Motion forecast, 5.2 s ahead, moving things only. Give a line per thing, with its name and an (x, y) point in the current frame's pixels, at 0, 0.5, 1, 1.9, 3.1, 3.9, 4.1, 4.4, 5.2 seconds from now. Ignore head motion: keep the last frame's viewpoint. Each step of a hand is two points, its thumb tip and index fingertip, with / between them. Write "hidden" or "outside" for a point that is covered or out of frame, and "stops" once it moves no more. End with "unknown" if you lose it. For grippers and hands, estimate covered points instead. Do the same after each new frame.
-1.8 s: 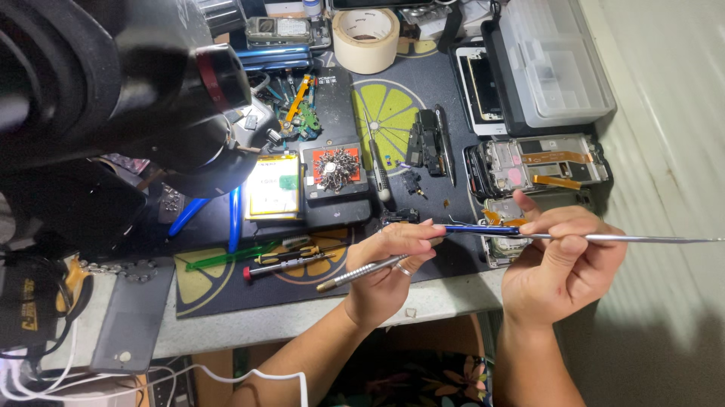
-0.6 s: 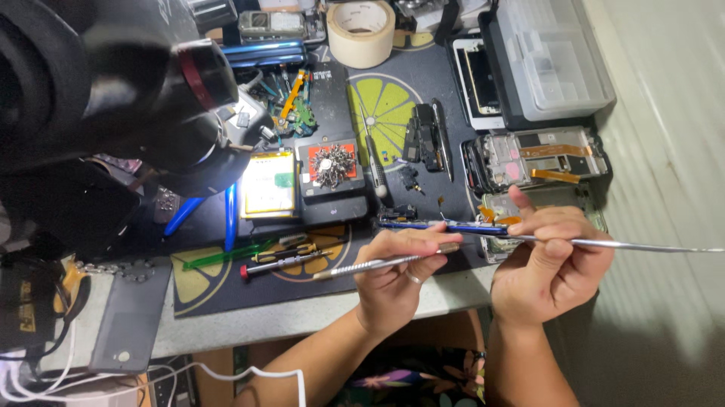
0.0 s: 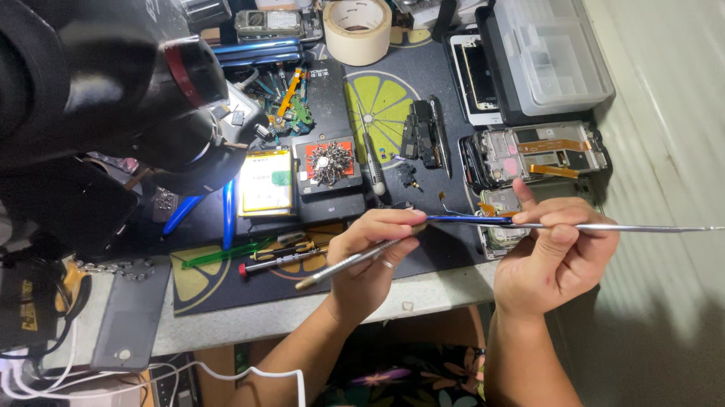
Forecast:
blue smartphone: (459, 219) (457, 221) (457, 224) (458, 225) (460, 229) (470, 226) (483, 227) (484, 229) (479, 224)
silver craft knife with brass end: (361, 256) (378, 262) (380, 266) (367, 256) (381, 265) (402, 233) (418, 240) (418, 246) (417, 246)
long thin metal pry tool: (606, 227) (605, 231) (606, 236) (607, 238) (607, 246) (614, 251) (634, 274) (617, 276) (552, 273)
left hand: (414, 242)/(407, 233) (438, 246)/(417, 231) (439, 247)/(419, 234) (427, 240)/(412, 234) (445, 252)/(427, 242) (457, 229)/(441, 226) (470, 237)/(453, 232) stops
right hand: (571, 229)/(557, 222) (566, 231)/(552, 224) (564, 233)/(550, 226) (562, 236)/(550, 228) (563, 240)/(551, 234) (580, 246)/(568, 237) (611, 265)/(601, 250) (562, 258)/(556, 243) (505, 244)/(504, 238)

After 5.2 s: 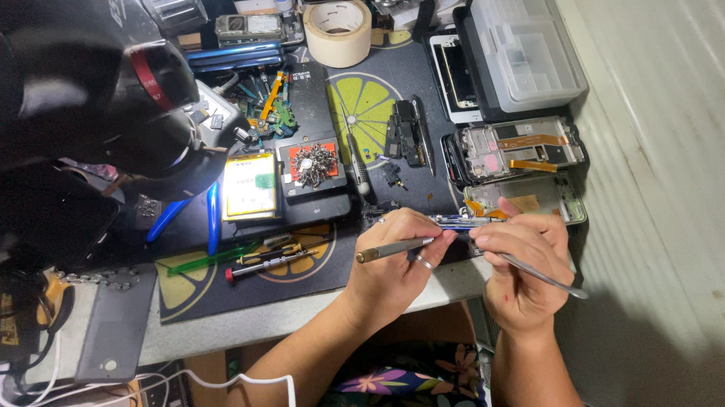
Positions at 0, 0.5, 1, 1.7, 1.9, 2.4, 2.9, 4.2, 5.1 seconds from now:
blue smartphone: (455, 223) (450, 230) (426, 246) (383, 257) (381, 258) (386, 257) (390, 257) (383, 259) (383, 259)
silver craft knife with brass end: (397, 248) (406, 250) (270, 236) (280, 282) (284, 285) (334, 320) (357, 320) (350, 338) (327, 325)
long thin metal pry tool: (528, 268) (491, 245) (498, 268) (480, 246) (475, 250) (468, 248) stops
left hand: (452, 240)/(434, 233) (453, 242)/(438, 236) (333, 219)/(322, 217) (337, 264)/(329, 263) (338, 267)/(329, 263) (382, 289)/(367, 286) (393, 287)/(383, 283) (375, 299)/(370, 290) (375, 288)/(359, 285)
right hand: (481, 241)/(481, 235) (472, 237)/(473, 233) (474, 255)/(471, 247) (455, 253)/(450, 244) (447, 253)/(442, 247) (435, 252)/(435, 247) (434, 250)/(431, 246) (434, 254)/(433, 248) (435, 257)/(431, 248)

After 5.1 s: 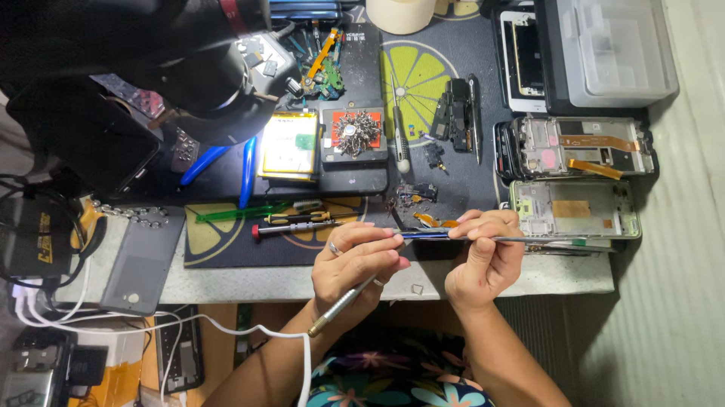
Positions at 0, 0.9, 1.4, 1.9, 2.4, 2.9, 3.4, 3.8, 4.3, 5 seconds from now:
silver craft knife with brass end: (355, 291) (365, 289) (348, 295) (365, 294) (348, 284) (370, 276) (386, 244) (382, 246) (382, 248) (341, 298)
long thin metal pry tool: (517, 239) (515, 235) (514, 233) (515, 236) (513, 234) (509, 236) (513, 238) (497, 248) (491, 246) (491, 203)
left hand: (410, 263)/(395, 256) (421, 274)/(405, 268) (404, 260)/(388, 258) (419, 263)/(404, 259) (405, 257)/(388, 252) (415, 254)/(400, 250) (421, 244)/(405, 237) (419, 242)/(404, 237) (417, 245)/(406, 242) (394, 270)/(379, 264)
right hand: (482, 240)/(477, 232) (485, 234)/(479, 229) (483, 234)/(477, 228) (481, 235)/(475, 229) (483, 233)/(475, 228) (480, 234)/(472, 229) (481, 235)/(473, 230) (461, 238)/(454, 235) (450, 233)/(441, 234) (461, 212)/(453, 214)

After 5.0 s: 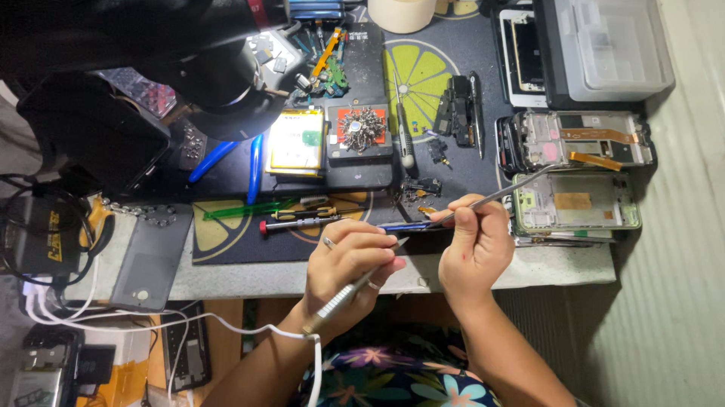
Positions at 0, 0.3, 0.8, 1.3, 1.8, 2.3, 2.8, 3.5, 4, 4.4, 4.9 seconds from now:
silver craft knife with brass end: (351, 288) (350, 286) (356, 293) (348, 271) (334, 245) (321, 226) (280, 218) (269, 255) (321, 270) (347, 276) (355, 278)
left hand: (402, 261)/(388, 254) (402, 255)/(386, 247) (399, 253)/(388, 246) (401, 248)/(388, 242) (392, 245)/(382, 233) (372, 231)/(364, 223) (305, 219)/(311, 214) (345, 241)/(331, 228) (381, 254)/(365, 241) (402, 259)/(385, 245) (406, 252)/(391, 243)

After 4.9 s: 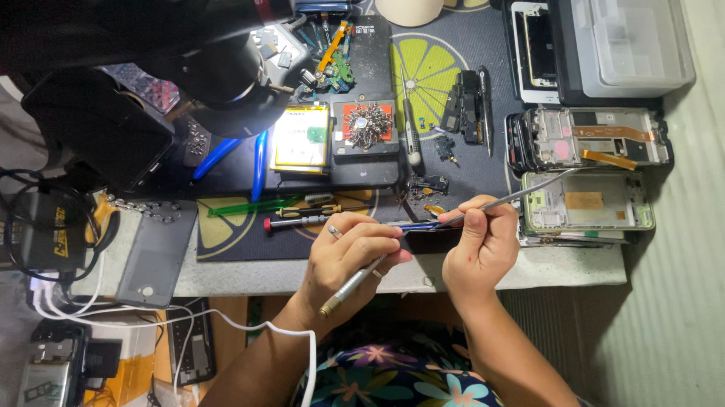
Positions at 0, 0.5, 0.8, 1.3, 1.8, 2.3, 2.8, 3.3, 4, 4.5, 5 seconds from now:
blue smartphone: (421, 227) (425, 227) (420, 228) (412, 229) (409, 223) (399, 224) (400, 224) (398, 223) (405, 224) stops
silver craft knife with brass end: (357, 278) (367, 269) (360, 232) (362, 237) (324, 236) (301, 280) (321, 287) (327, 295) (325, 242) (317, 264) (323, 264)
long thin metal pry tool: (507, 198) (505, 199) (486, 227) (464, 226) (467, 195) (472, 182) (475, 187) (475, 184) (476, 190) stops
left hand: (409, 253)/(394, 243) (410, 252)/(396, 243) (407, 237)/(390, 230) (409, 238)/(393, 229) (386, 236)/(373, 228) (358, 248)/(350, 237) (366, 255)/(365, 250) (361, 259)/(365, 256) (379, 248)/(374, 237) (374, 254)/(370, 246) (385, 252)/(376, 246)
right hand: (476, 208)/(470, 208) (476, 208)/(470, 209) (466, 221)/(456, 224) (441, 219)/(433, 222) (445, 203)/(440, 205) stops

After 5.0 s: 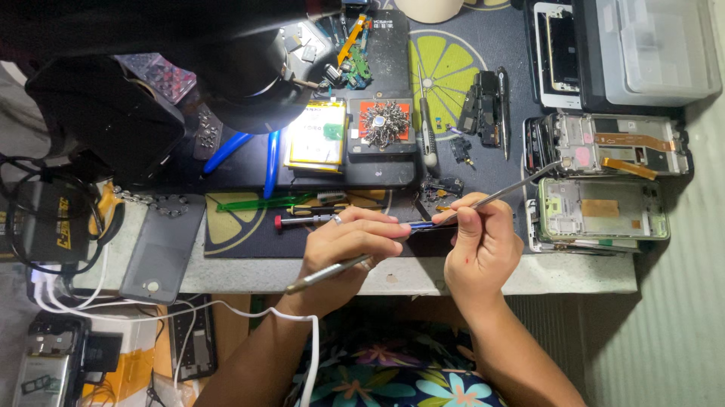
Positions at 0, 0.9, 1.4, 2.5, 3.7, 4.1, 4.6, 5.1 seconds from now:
silver craft knife with brass end: (338, 267) (329, 243) (291, 247) (316, 260) (339, 286) (351, 294) (343, 248) (345, 255)
long thin metal pry tool: (498, 194) (497, 195) (497, 190) (494, 188) (495, 189) (492, 192) (467, 226) (458, 228)
left hand: (400, 256)/(393, 249) (372, 259)/(359, 245) (342, 247)/(338, 237) (365, 246)/(359, 243) (385, 260)/(386, 255) (385, 262)/(390, 257) (390, 245)/(384, 238) (393, 249)/(386, 243)
right hand: (467, 206)/(461, 208) (466, 207)/(461, 209) (468, 204)/(461, 205) (467, 200)/(461, 202) (467, 202)/(460, 204) (465, 204)/(458, 206) (447, 221)/(435, 224) (436, 222)/(423, 229)

